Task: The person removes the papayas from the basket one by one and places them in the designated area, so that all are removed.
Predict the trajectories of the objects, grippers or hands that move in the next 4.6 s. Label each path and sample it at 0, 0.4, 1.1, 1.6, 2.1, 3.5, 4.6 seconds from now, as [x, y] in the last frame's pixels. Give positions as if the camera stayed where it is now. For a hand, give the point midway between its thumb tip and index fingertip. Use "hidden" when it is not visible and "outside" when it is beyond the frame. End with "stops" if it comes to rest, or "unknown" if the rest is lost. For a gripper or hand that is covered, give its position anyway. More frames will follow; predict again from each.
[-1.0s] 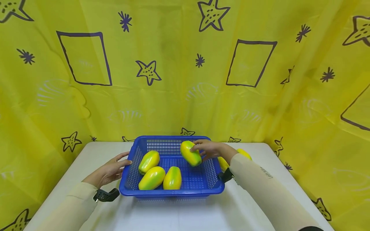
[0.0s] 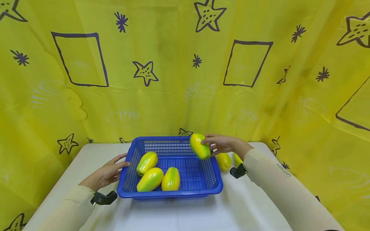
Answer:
yellow-green papaya: [200, 147] [208, 144] [223, 143] [234, 142] [246, 143] [259, 155] [255, 161]
right hand: [204, 142] [212, 140] [228, 138] [239, 137] [250, 140] [265, 150] [261, 156]

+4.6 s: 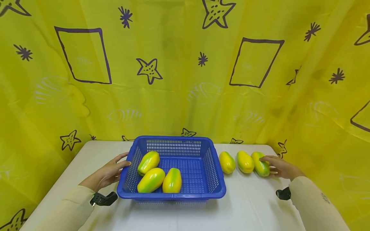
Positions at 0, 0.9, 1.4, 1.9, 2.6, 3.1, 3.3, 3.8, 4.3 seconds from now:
right hand: [267, 159] [252, 132] [213, 149] [191, 168] [180, 172] [178, 176] stops

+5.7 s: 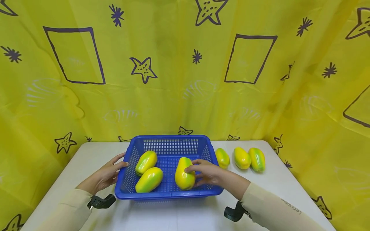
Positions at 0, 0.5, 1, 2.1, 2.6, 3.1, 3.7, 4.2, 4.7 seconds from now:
yellow-green papaya: [185, 174] [199, 172] [214, 173] [235, 178] [236, 182] [235, 185] [233, 186] [222, 179] [222, 179]
right hand: [190, 169] [205, 165] [221, 165] [241, 171] [241, 175] [240, 178] [238, 180] [242, 174] [216, 152]

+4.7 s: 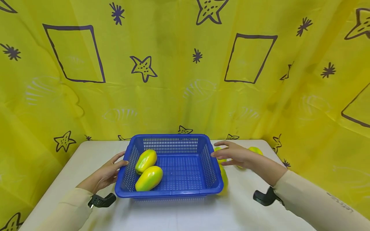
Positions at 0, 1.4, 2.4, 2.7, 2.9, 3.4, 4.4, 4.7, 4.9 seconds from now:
yellow-green papaya: [149, 179] [149, 179] [150, 180] [151, 179] [152, 178] [162, 176] [185, 170] [193, 168] [197, 168]
right hand: [216, 151] [157, 169] [154, 176] [154, 174] [155, 172] [166, 169] [190, 163] [196, 161] [200, 160]

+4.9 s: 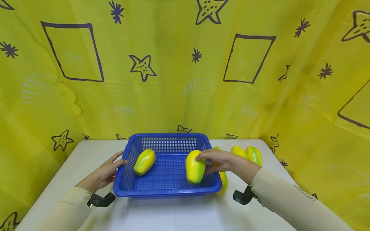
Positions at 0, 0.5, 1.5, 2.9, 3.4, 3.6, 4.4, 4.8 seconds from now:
yellow-green papaya: [195, 167] [207, 166] [235, 172] [240, 183] stops
right hand: [198, 159] [209, 157] [239, 165] [245, 172] [245, 173] [244, 173] [246, 161] [218, 140]

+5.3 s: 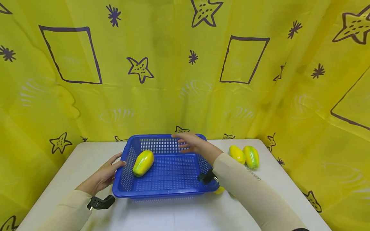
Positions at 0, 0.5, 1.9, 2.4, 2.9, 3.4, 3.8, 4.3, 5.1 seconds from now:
yellow-green papaya: [143, 163] [143, 163] [143, 163] [144, 163] [144, 162] [145, 162] [147, 162] [157, 160] [167, 160]
right hand: [178, 136] [158, 145] [148, 161] [149, 161] [149, 159] [149, 159] [151, 158] [160, 156] [169, 155]

